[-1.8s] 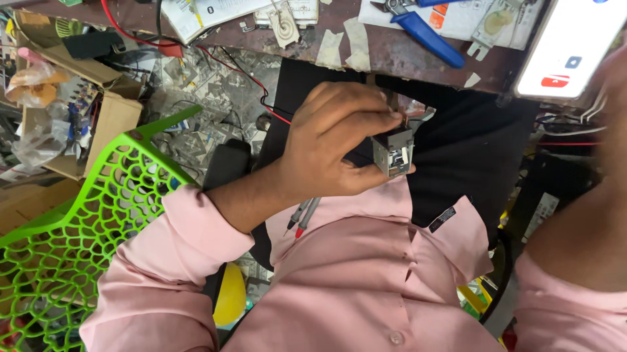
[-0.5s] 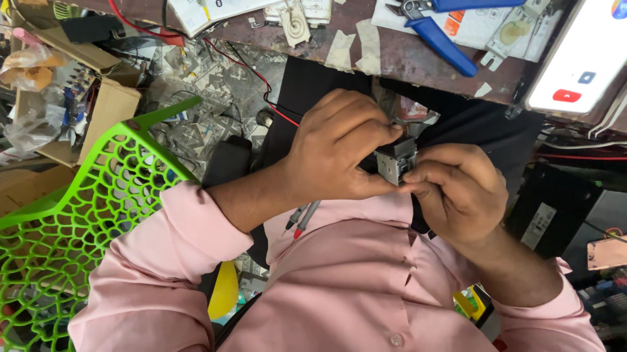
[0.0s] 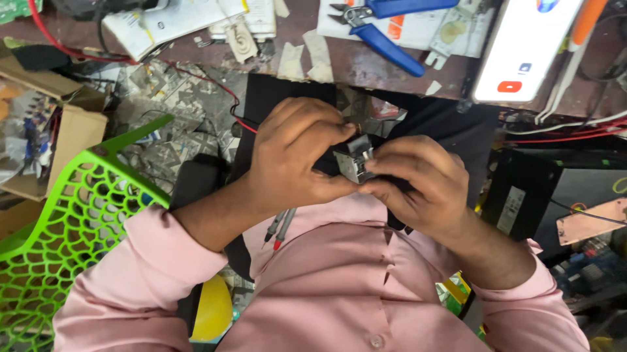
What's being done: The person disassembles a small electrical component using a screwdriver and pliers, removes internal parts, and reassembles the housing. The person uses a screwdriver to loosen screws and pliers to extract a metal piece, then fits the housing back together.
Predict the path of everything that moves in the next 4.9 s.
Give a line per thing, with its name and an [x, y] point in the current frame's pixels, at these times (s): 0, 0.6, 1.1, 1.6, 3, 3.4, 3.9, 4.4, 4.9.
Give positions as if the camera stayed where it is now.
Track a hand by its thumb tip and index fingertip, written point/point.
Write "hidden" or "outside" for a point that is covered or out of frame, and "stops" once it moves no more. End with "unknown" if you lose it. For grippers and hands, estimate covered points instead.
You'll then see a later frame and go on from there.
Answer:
small black and metal component housing: [354, 159] [364, 182] [373, 155] [365, 162] [341, 141] [338, 139] [337, 144] stops
metal cover plate with cream plastic shaft: [450, 32] [450, 32] [450, 32] [450, 32] [358, 156] [343, 152] [343, 149] stops
left hand: [365, 174]/[349, 130] [364, 208]/[363, 182] [357, 140]/[383, 142] [352, 139]/[382, 132] [333, 94]/[356, 129] [336, 93]/[355, 130] [341, 97]/[362, 127] [342, 101]/[358, 126] [344, 104]/[353, 132]
right hand: [360, 188]/[376, 162] [372, 192]/[369, 155] [365, 166]/[394, 129] [349, 174]/[388, 125] [366, 160]/[377, 154] [346, 157]/[358, 151] [345, 152]/[360, 150] stops

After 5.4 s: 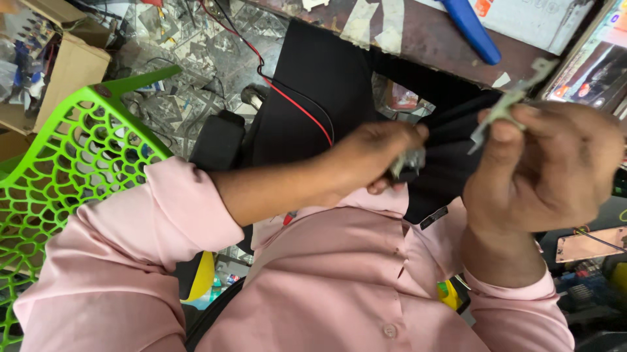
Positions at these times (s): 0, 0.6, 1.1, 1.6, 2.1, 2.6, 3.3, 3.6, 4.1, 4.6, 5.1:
small black and metal component housing: [407, 164] [386, 114] [380, 106] [371, 106] [369, 109] [370, 112] [370, 103] [372, 84] [341, 67] [354, 81] [353, 85]
metal cover plate with cream plastic shaft: [507, 105] [398, 110] [395, 105] [385, 104] [384, 108] [385, 111] [385, 102] [390, 98] [339, 119] [351, 118] [352, 119]
left hand: [417, 131]/[415, 156] [392, 60]/[404, 101] [378, 50]/[399, 85] [374, 46]/[389, 90] [373, 52]/[388, 91] [376, 58]/[388, 93] [377, 52]/[390, 85] [355, 38]/[380, 72] [307, 22]/[352, 56] [319, 39]/[360, 75] [318, 46]/[359, 78]
right hand: [497, 112]/[518, 99] [401, 121]/[419, 113] [370, 134]/[424, 99] [361, 143]/[393, 107] [357, 149]/[390, 109] [357, 151]/[390, 111] [362, 136]/[397, 101] [365, 126]/[405, 94] [331, 155]/[355, 120] [349, 136]/[358, 128] [349, 135]/[357, 133]

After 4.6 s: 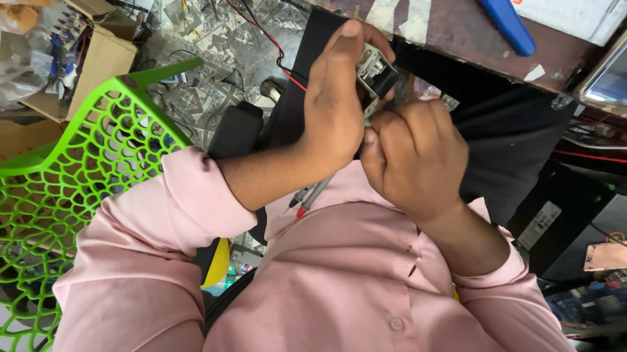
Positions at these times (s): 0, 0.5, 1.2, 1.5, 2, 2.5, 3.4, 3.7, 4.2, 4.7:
small black and metal component housing: [375, 72] [374, 77] [374, 67] [395, 78] [397, 80] [356, 57] [385, 79] [390, 82] [395, 83] [396, 81]
metal cover plate with cream plastic shaft: [370, 111] [372, 113] [397, 113] [403, 98] [405, 97] [431, 90] [548, 11] stops
thin bent metal pin: hidden hidden hidden hidden hidden hidden hidden [617, 86] [588, 40] [451, 99]
left hand: [341, 28]/[381, 67] [340, 36]/[380, 69] [352, 18]/[391, 61] [384, 31]/[412, 75] [387, 36]/[407, 72] [326, 3]/[370, 41] [374, 16]/[407, 69] [377, 21]/[408, 72] [384, 24]/[410, 78] [386, 20]/[410, 74]
right hand: [368, 130]/[377, 122] [367, 129]/[376, 127] [401, 138]/[414, 110] [410, 124]/[425, 98] [414, 116]/[424, 94] [442, 111]/[463, 97] [572, 60]/[580, 65] [598, 81]/[602, 66] [575, 84]/[608, 48] [468, 115]/[500, 81]

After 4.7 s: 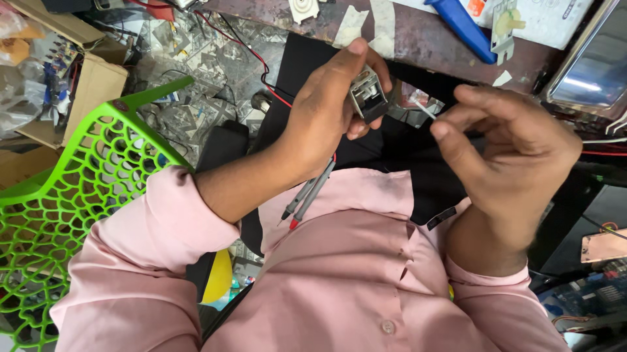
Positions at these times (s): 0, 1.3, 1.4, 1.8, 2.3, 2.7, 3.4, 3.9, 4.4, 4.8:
small black and metal component housing: [368, 96] [369, 103] [370, 104] [363, 101] [376, 119] [376, 126] [374, 125] [373, 125] [370, 116] [373, 113]
metal cover plate with cream plastic shaft: [505, 23] [505, 23] [502, 15] [486, 83] [453, 115] [439, 119] [425, 111] [421, 110] [429, 101] [432, 107]
thin bent metal pin: [423, 109] [413, 95] [415, 97] [404, 87] [432, 131] [435, 123] [441, 112] [439, 111] hidden hidden
left hand: [352, 41]/[381, 87] [390, 89]/[388, 91] [390, 89]/[389, 93] [381, 84]/[381, 84] [399, 146]/[411, 122] [393, 139]/[418, 122] [410, 121]/[409, 99] [407, 114]/[403, 96] [406, 109]/[398, 101] [356, 35]/[387, 97]
right hand: [440, 123]/[466, 89] [497, 38]/[541, 12] [490, 31]/[525, 13] [496, 89]/[488, 77] [456, 118]/[455, 108] [450, 130]/[456, 115] [435, 119]/[444, 106] [432, 117]/[446, 99] [438, 115]/[451, 99] [446, 119]/[467, 105]

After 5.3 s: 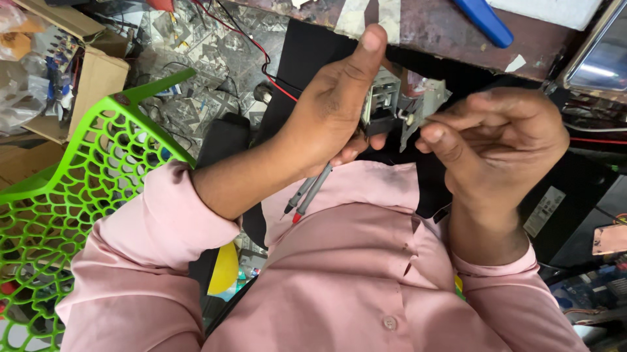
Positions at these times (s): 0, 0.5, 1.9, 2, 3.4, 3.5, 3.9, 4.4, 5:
small black and metal component housing: [381, 103] [373, 109] [379, 98] [378, 96] [371, 102] [377, 105] [377, 107] [417, 78] [471, 38]
metal cover plate with cream plastic shaft: [421, 111] [401, 112] [402, 96] [401, 96] [448, 82] [451, 79] [448, 79] [523, 61] [569, 57]
thin bent metal pin: hidden hidden hidden hidden hidden hidden hidden [451, 26] [486, 5]
left hand: [373, 24]/[401, 105] [379, 38]/[398, 87] [374, 37]/[402, 74] [372, 34]/[399, 81] [412, 92]/[399, 85] [419, 100]/[397, 89] [411, 98]/[396, 86] [430, 42]/[415, 29] [529, 61]/outside
right hand: [438, 128]/[478, 99] [414, 122]/[463, 93] [421, 104]/[475, 66] [416, 103]/[472, 69] [458, 90]/[506, 37] [454, 87]/[498, 34] [451, 88]/[495, 36] [529, 72]/[564, 26] [578, 80]/[618, 38]

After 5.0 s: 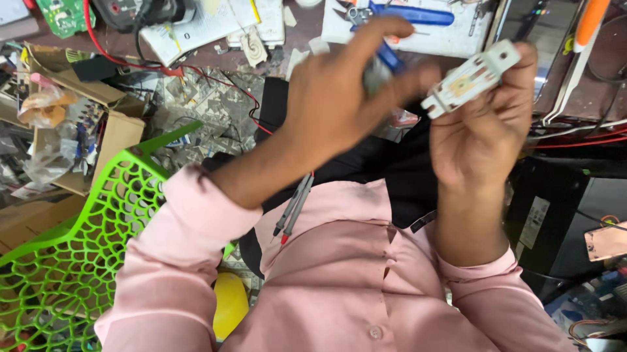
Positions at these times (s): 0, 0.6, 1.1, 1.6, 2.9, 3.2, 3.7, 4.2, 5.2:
small black and metal component housing: [377, 74] hidden hidden hidden hidden [379, 133] hidden hidden [368, 121]
metal cover plate with cream plastic shaft: [468, 80] [411, 149] [396, 150] [429, 111] [414, 92] [404, 87] [416, 93] [408, 112] [404, 101]
thin bent metal pin: [389, 51] [414, 35] stops
left hand: [421, 87]/[392, 40] [379, 130]/[396, 101] [373, 124]/[379, 108] [427, 141]/[407, 98] [404, 122]/[401, 106] [398, 111]/[400, 121] [409, 128]/[399, 98] [396, 140]/[390, 107] [404, 136]/[378, 99]
right hand: [477, 97]/[503, 62] [422, 141]/[409, 128] [405, 142]/[395, 131] [435, 107]/[436, 105] [422, 104]/[410, 134] [409, 110]/[411, 124] [423, 108]/[421, 119] [406, 125]/[402, 135] [402, 110]/[400, 76]

